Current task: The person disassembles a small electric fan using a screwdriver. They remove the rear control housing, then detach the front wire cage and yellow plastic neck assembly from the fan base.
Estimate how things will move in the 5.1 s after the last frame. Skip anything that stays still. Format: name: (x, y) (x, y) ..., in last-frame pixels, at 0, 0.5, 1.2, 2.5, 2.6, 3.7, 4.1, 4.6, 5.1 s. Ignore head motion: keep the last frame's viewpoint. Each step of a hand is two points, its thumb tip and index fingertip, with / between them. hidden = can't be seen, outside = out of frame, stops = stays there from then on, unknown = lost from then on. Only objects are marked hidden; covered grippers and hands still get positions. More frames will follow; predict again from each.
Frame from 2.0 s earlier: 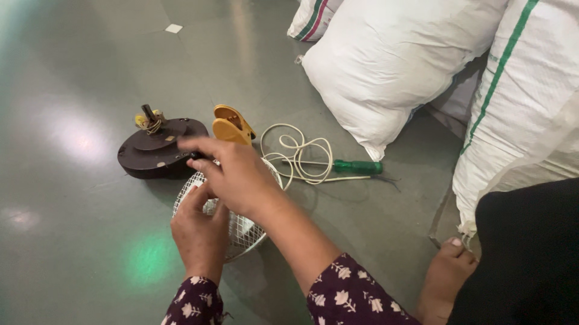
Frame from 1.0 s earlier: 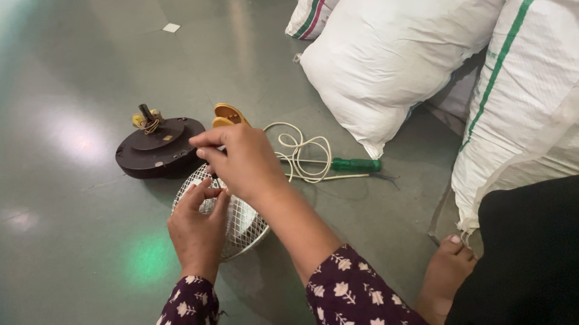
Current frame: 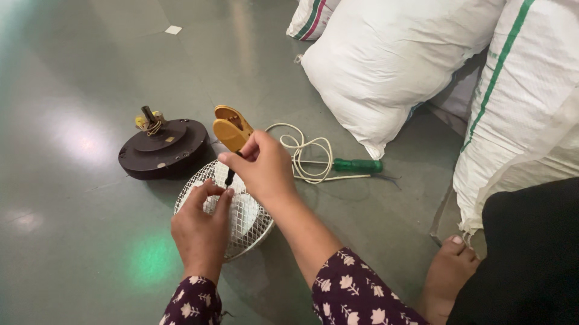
small white fan with yellow clamp: (232, 202) (232, 202) (231, 197) (229, 198) (229, 197) (247, 199) stops
black-handled screwdriver: (231, 175) (226, 182) (228, 182) (252, 150) (250, 141) (262, 162) (267, 170) (254, 172) (249, 167)
left hand: (229, 189)/(221, 191) (230, 189)/(218, 190) (233, 195)/(216, 188) (245, 193)/(205, 181) (247, 194)/(205, 180) (276, 209)/(232, 176) (286, 216)/(240, 178) (283, 209)/(227, 165) (277, 204)/(223, 162)
right hand: (220, 156)/(244, 157) (222, 168)/(226, 163) (223, 173)/(230, 165) (261, 125)/(254, 125) (261, 118)/(251, 116) (258, 157)/(262, 182) (276, 120)/(279, 148) (260, 127)/(266, 157) (255, 132)/(250, 159)

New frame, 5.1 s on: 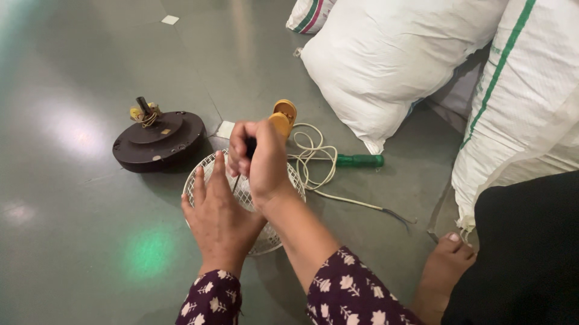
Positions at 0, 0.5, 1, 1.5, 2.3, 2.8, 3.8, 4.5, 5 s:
small white fan with yellow clamp: (246, 194) (246, 194) (243, 193) (244, 192) (245, 189) (245, 190) (249, 192) (221, 188) (222, 189)
black-handled screwdriver: (245, 160) (231, 170) (232, 174) (245, 157) (257, 159) (258, 162) (260, 167) (236, 173) hidden
left hand: (274, 198)/(219, 156) (265, 195)/(227, 165) (269, 196)/(222, 162) (266, 194)/(226, 167) (268, 195)/(227, 168) (267, 194)/(230, 167) (244, 188)/(232, 171) (194, 190)/(185, 179) (208, 188)/(183, 183)
right hand: (251, 124)/(245, 152) (232, 144)/(222, 158) (228, 126)/(215, 132) (248, 83)/(230, 113) (268, 87)/(251, 126) (249, 107)/(238, 144) (261, 82)/(248, 126) (227, 89)/(220, 135) (199, 110)/(203, 153)

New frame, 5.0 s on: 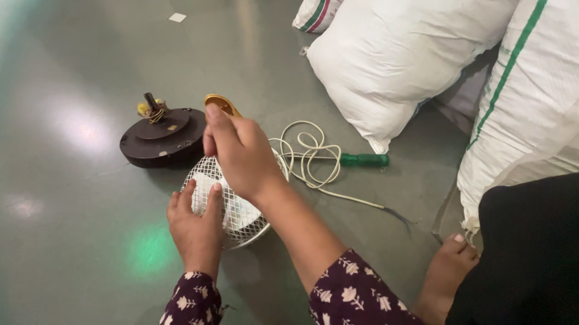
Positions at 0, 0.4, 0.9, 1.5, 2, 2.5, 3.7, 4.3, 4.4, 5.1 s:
small white fan with yellow clamp: (230, 190) (241, 188) (256, 188) (262, 194) (262, 196) (255, 192) (263, 189) stops
black-handled screwdriver: hidden hidden hidden hidden (245, 183) (244, 179) hidden (250, 190) (254, 194) hidden
left hand: (217, 189)/(192, 183) (227, 190)/(201, 174) (232, 179)/(226, 164) (228, 193)/(206, 173) (216, 189)/(209, 169) (203, 185)/(196, 171) (218, 188)/(207, 170) (221, 190)/(216, 196) (221, 190)/(218, 201) (222, 188)/(225, 211)
right hand: (212, 111)/(214, 154) (189, 119)/(202, 164) (235, 93)/(231, 140) (239, 104)/(230, 147) (242, 107)/(233, 148) (244, 104)/(233, 145) (231, 145)/(226, 179) (252, 125)/(247, 157) (265, 135)/(257, 165) (240, 157)/(242, 176)

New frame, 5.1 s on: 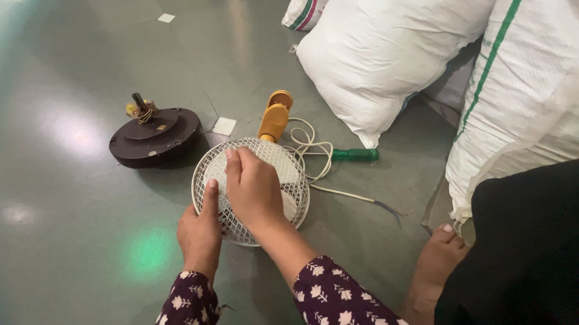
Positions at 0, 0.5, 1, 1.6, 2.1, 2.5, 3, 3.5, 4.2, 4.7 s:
small white fan with yellow clamp: (252, 184) (251, 184) (252, 184) (256, 186) (258, 187) (257, 187) (254, 186) (240, 177) (232, 182) (228, 186)
black-handled screwdriver: hidden hidden hidden hidden hidden hidden (237, 202) (226, 178) (204, 179) (238, 132)
left hand: (212, 183)/(217, 207) (211, 183)/(214, 206) (212, 183)/(217, 205) (216, 186)/(218, 209) (218, 186)/(222, 207) (218, 184)/(220, 203) (213, 183)/(217, 201) (196, 190)/(219, 204) (188, 208)/(215, 221) (200, 198)/(177, 192)
right hand: (228, 151)/(231, 170) (235, 193)/(248, 184) (236, 200)/(239, 190) (240, 206)/(244, 199) (247, 205)/(250, 217) (249, 199)/(255, 205) (233, 195)/(251, 200) (220, 193)/(229, 181) (191, 184)/(207, 180) (226, 127)/(239, 121)

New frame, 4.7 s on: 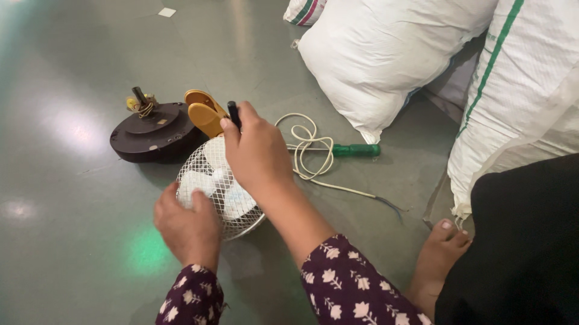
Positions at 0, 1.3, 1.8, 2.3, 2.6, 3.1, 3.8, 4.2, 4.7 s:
black-handled screwdriver: (237, 125) (256, 161) (247, 160) (252, 171) (247, 109) (228, 117) (232, 141) (240, 141) (249, 142)
left hand: (197, 192)/(174, 186) (265, 193)/(213, 161) (265, 194)/(213, 163) (263, 195)/(210, 162) (265, 191)/(211, 161) (262, 195)/(214, 160) (240, 181)/(212, 162) (249, 171)/(219, 157) (243, 168)/(226, 158)
right hand: (224, 119)/(238, 113) (248, 156)/(258, 161) (248, 147)/(244, 140) (245, 139)/(255, 125) (236, 107)/(249, 90) (218, 114)/(226, 117) (224, 140)/(230, 137) (235, 141)/(240, 132) (242, 142)/(247, 138)

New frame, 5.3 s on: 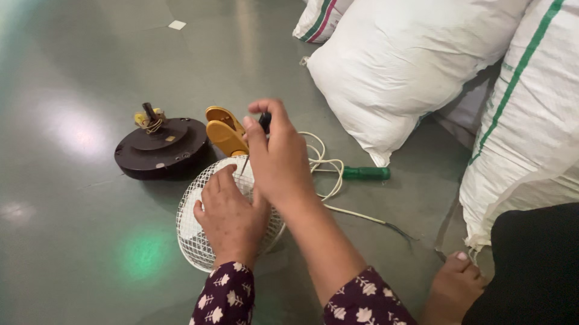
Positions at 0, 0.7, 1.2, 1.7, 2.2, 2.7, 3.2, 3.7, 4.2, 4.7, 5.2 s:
small white fan with yellow clamp: (232, 206) (235, 205) (234, 205) (235, 206) (241, 217) (236, 221) (238, 223) (214, 210) (185, 222) (203, 209) hidden
black-handled screwdriver: (259, 134) (272, 109) (265, 133) (259, 152) (255, 167) (260, 199) (297, 178) (283, 118) (252, 146) (251, 125) hidden
left hand: (261, 182)/(230, 167) (278, 195)/(226, 166) (276, 197)/(230, 171) (270, 199)/(234, 174) (245, 211)/(226, 193) (249, 154)/(201, 142) (235, 139)/(215, 145) (122, 115)/(173, 117) (96, 131)/(151, 144) (158, 150)/(143, 162) unknown
right hand: (253, 123)/(257, 115) (258, 103)/(257, 127) (262, 90)/(258, 125) (266, 119)/(269, 148) (238, 179)/(267, 168) (256, 199)/(263, 183) (288, 164)/(272, 182) (266, 117)/(249, 147) (234, 152)/(221, 170) (226, 120)/(211, 116) unknown

